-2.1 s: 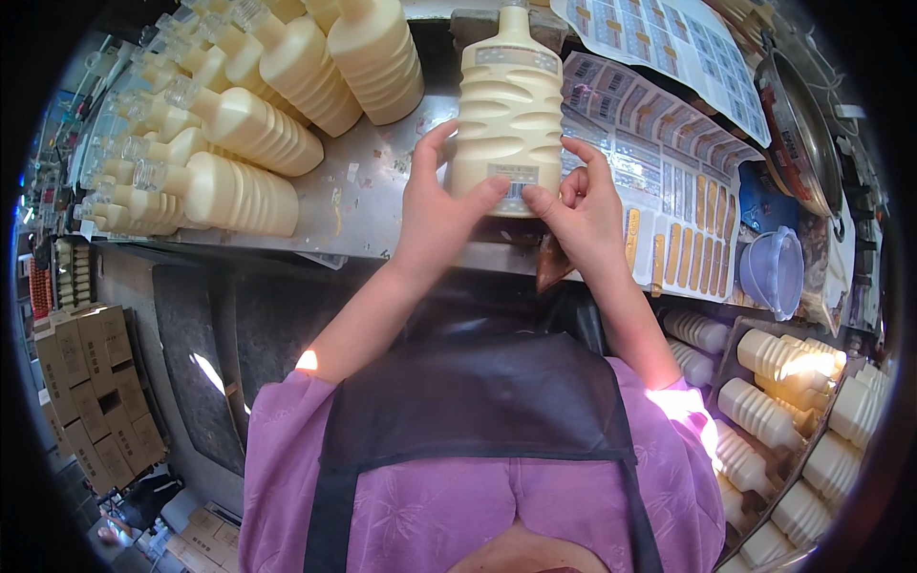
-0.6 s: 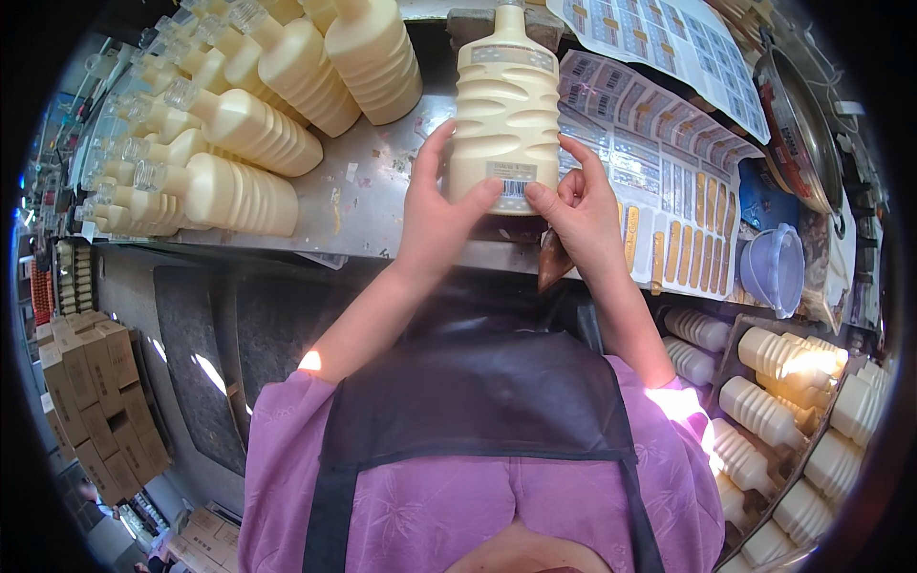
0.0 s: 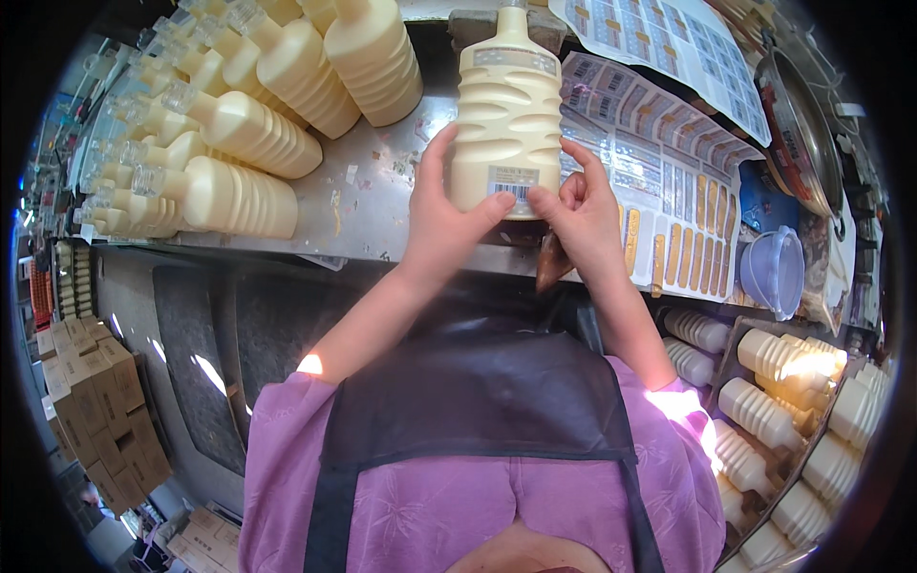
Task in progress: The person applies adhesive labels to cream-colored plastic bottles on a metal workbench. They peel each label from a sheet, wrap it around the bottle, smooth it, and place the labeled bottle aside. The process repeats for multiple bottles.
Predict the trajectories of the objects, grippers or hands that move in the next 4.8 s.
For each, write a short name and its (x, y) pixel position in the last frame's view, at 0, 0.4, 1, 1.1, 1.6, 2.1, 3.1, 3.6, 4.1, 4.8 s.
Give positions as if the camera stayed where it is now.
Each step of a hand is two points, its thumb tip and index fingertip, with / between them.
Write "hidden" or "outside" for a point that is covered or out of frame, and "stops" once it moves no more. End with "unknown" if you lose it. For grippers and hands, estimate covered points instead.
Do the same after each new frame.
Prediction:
brown flat scraper card: (552, 264) (525, 161) (517, 172) (515, 174) (577, 147) hidden hidden (553, 181) (556, 175) (560, 166)
right hand: (536, 184)/(555, 152) (542, 167)/(538, 131) (486, 242)/(479, 220) (521, 190)/(533, 159) (576, 157)/(599, 125) (481, 259)/(453, 236) (472, 242)/(461, 220) (557, 185)/(571, 161) (464, 227)/(470, 220) (561, 171)/(578, 144)

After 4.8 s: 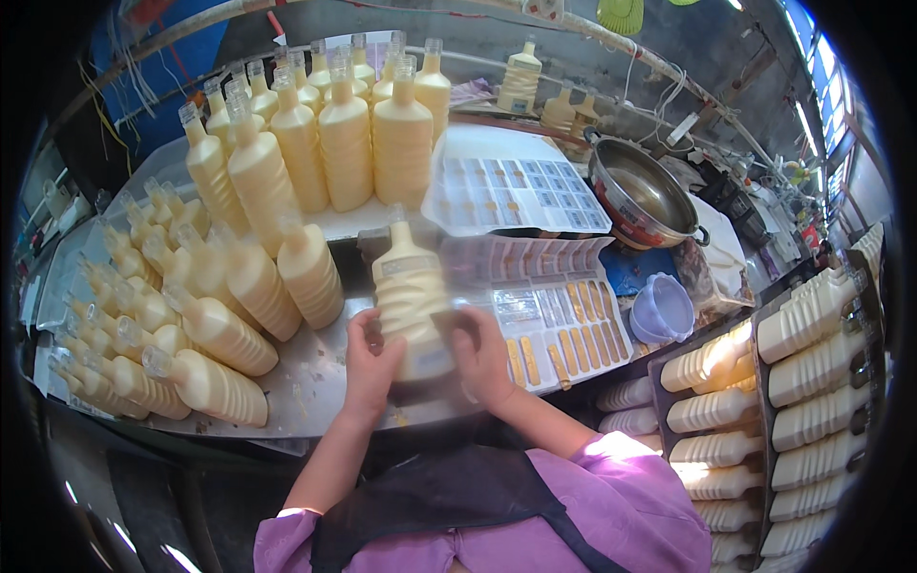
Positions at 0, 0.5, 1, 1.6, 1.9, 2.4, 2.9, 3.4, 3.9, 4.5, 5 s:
cream ribbed plastic bottle: (413, 304) (419, 308) (407, 316) (411, 315) (410, 320) (386, 372) (254, 539) (213, 513) (200, 492) (205, 484) (199, 485)
brown flat scraper card: (456, 328) (403, 277) (398, 260) (452, 263) (449, 266) (428, 272) (419, 303) (449, 290) (484, 292) (452, 292) (421, 291)
left hand: (403, 342)/(381, 312) (375, 324)/(380, 312) (363, 274)/(370, 274) (376, 262)/(379, 251) (390, 230)/(390, 232) (371, 382)/(341, 362) (227, 530)/(220, 538) (196, 516)/(192, 523) (186, 494)/(185, 502) (181, 485)/(184, 485) (168, 477)/(162, 477)
right hand: (457, 332)/(463, 308) (422, 290)/(411, 276) (407, 268)/(400, 244) (452, 253)/(459, 240) (452, 253)/(457, 238) (426, 261)/(423, 243) (409, 296)/(399, 285) (440, 281)/(431, 275) (458, 273)/(460, 269) (488, 276)/(493, 269) (416, 268)/(407, 259)

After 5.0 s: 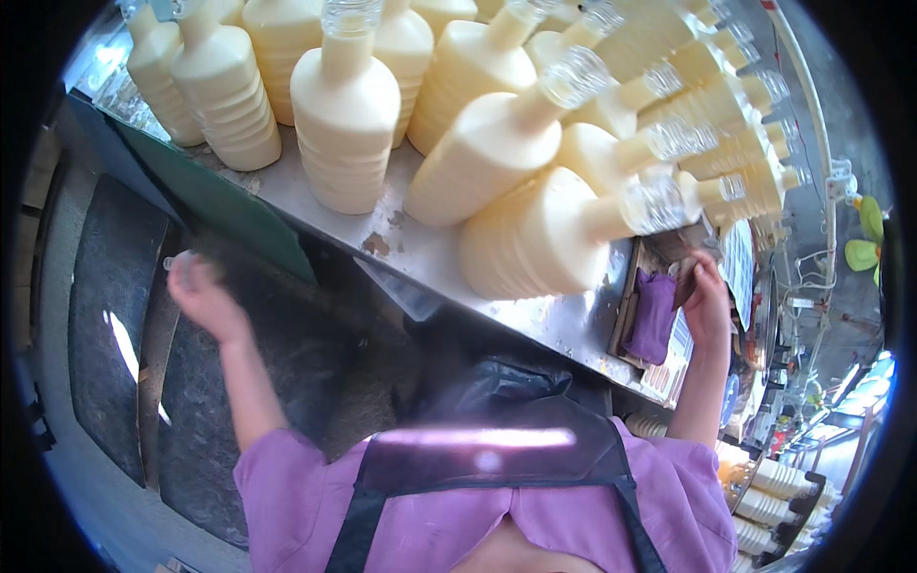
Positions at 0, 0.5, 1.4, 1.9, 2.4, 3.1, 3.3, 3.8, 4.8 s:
cream ribbed plastic bottle: (542, 236) (540, 219) (674, 283) (671, 284) (679, 289) (704, 298) stops
brown flat scraper card: (683, 281) (603, 284) (657, 349) hidden hidden (668, 414) (677, 392) (693, 309) (687, 310)
gold strip label: hidden hidden (630, 358) (630, 358) (630, 358) (630, 342) (610, 315) (628, 228) (613, 227)
left hand: (196, 261)/(183, 256) (532, 247)/(488, 206) (682, 285)/(665, 240) (675, 281)/(656, 237) (670, 296)/(656, 250) (674, 366)/(683, 360) (692, 342)/(696, 333) (697, 253)/(688, 248) (699, 248)/(684, 230)
right hand: (697, 265)/(693, 251) (586, 214)/(583, 150) (672, 307)/(671, 281) (638, 389)/(646, 373) (632, 399)/(651, 376) (686, 375)/(673, 359) (688, 353)/(686, 328) (707, 263)/(696, 267) (702, 262)/(692, 252)

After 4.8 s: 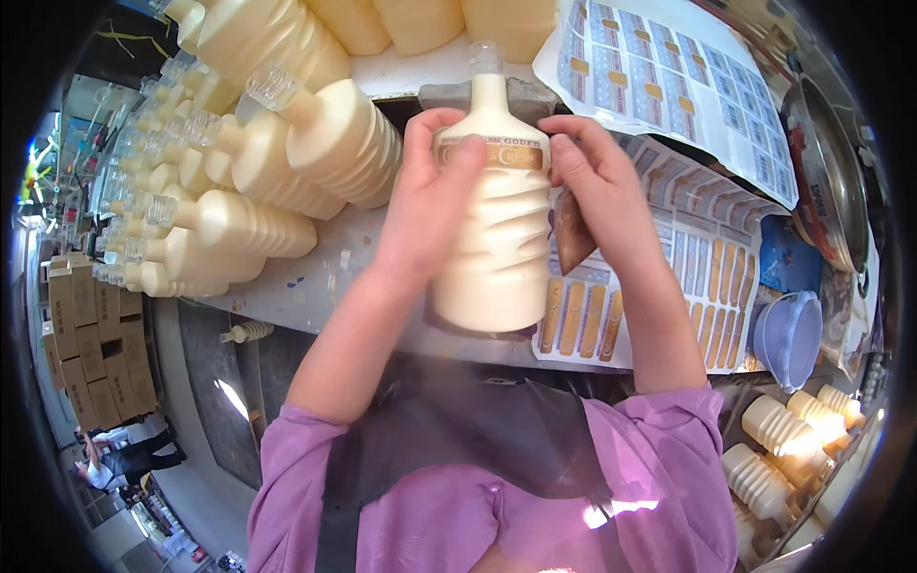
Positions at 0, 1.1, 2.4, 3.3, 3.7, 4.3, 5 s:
brown flat scraper card: (573, 236) (554, 237) (566, 230) (566, 229) (563, 230) (571, 223) (564, 231)
gold strip label: (493, 153) (499, 157) (530, 142) (528, 142) (524, 144) (507, 145) (510, 148)
left hand: (477, 137)/(465, 123) (485, 130)/(473, 120) (497, 131)/(476, 118) (490, 131)/(473, 115) (486, 131)/(474, 116) (483, 133)/(473, 120) (424, 120)/(490, 126)
right hand: (542, 143)/(540, 133) (533, 140)/(521, 130) (539, 136)/(529, 128) (537, 136)/(527, 127) (535, 137)/(526, 127) (556, 128)/(530, 121) (535, 141)/(528, 129)

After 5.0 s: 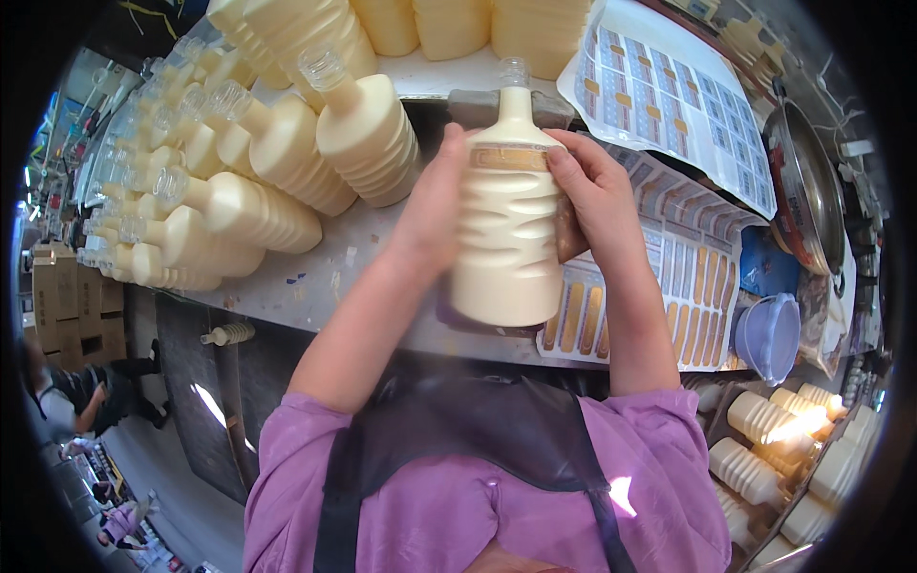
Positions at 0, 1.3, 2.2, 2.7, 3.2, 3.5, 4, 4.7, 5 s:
brown flat scraper card: (570, 233) (584, 229) (596, 226) (588, 229) (581, 233) (577, 235) (572, 236) (572, 228) (586, 237)
gold strip label: (510, 158) (523, 163) (539, 166) (533, 165) (530, 169) (522, 166) (521, 167) (513, 159) (515, 159)
left hand: (451, 122)/(507, 134) (490, 141)/(503, 133) (509, 159)/(514, 136) (470, 139)/(504, 135) (496, 151)/(508, 141) (466, 137)/(500, 137) (477, 132)/(504, 145) (450, 141)/(488, 147) (459, 171)/(466, 151)
right hand: (549, 150)/(540, 139) (560, 152)/(548, 140) (577, 156)/(567, 143) (571, 156)/(561, 142) (564, 157)/(552, 142) (561, 156)/(549, 142) (556, 150)/(540, 144) (560, 144)/(539, 138) (572, 171)/(550, 156)

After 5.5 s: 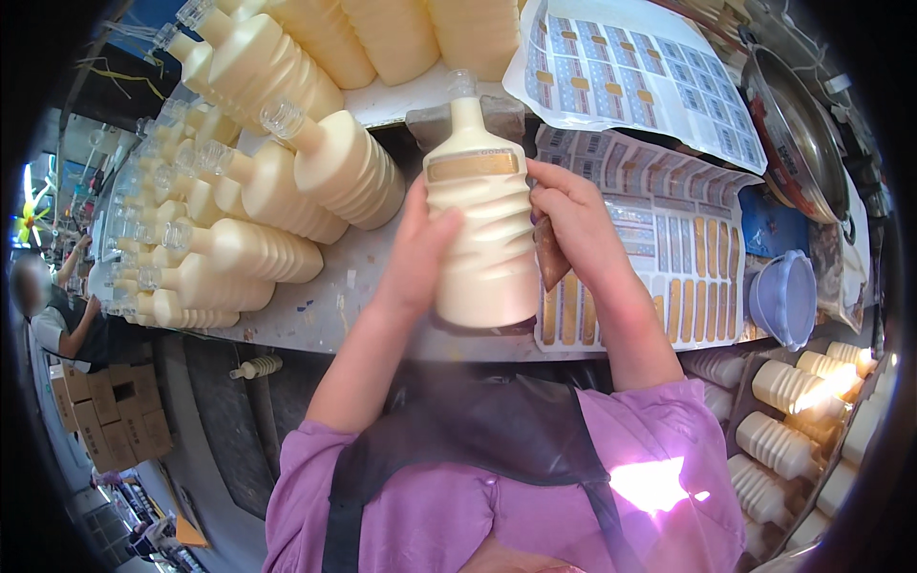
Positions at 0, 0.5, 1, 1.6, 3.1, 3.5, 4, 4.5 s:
brown flat scraper card: (550, 254) (547, 227) (553, 201) (545, 154) (421, 144) (420, 145) (435, 121) (526, 119)
left hand: (459, 209)/(449, 166) (434, 152)/(460, 158) (423, 164)/(444, 153) (495, 238)/(436, 163) (499, 234)/(451, 169) (499, 234)/(453, 170) (491, 225)/(449, 173) (449, 153)/(476, 157)
right hand: (536, 189)/(512, 159) (513, 145)/(500, 142) (553, 134)/(529, 134) (543, 139)/(550, 115) (435, 138)/(416, 125) (435, 142)/(405, 124) (453, 129)/(448, 103) (531, 115)/(537, 79)

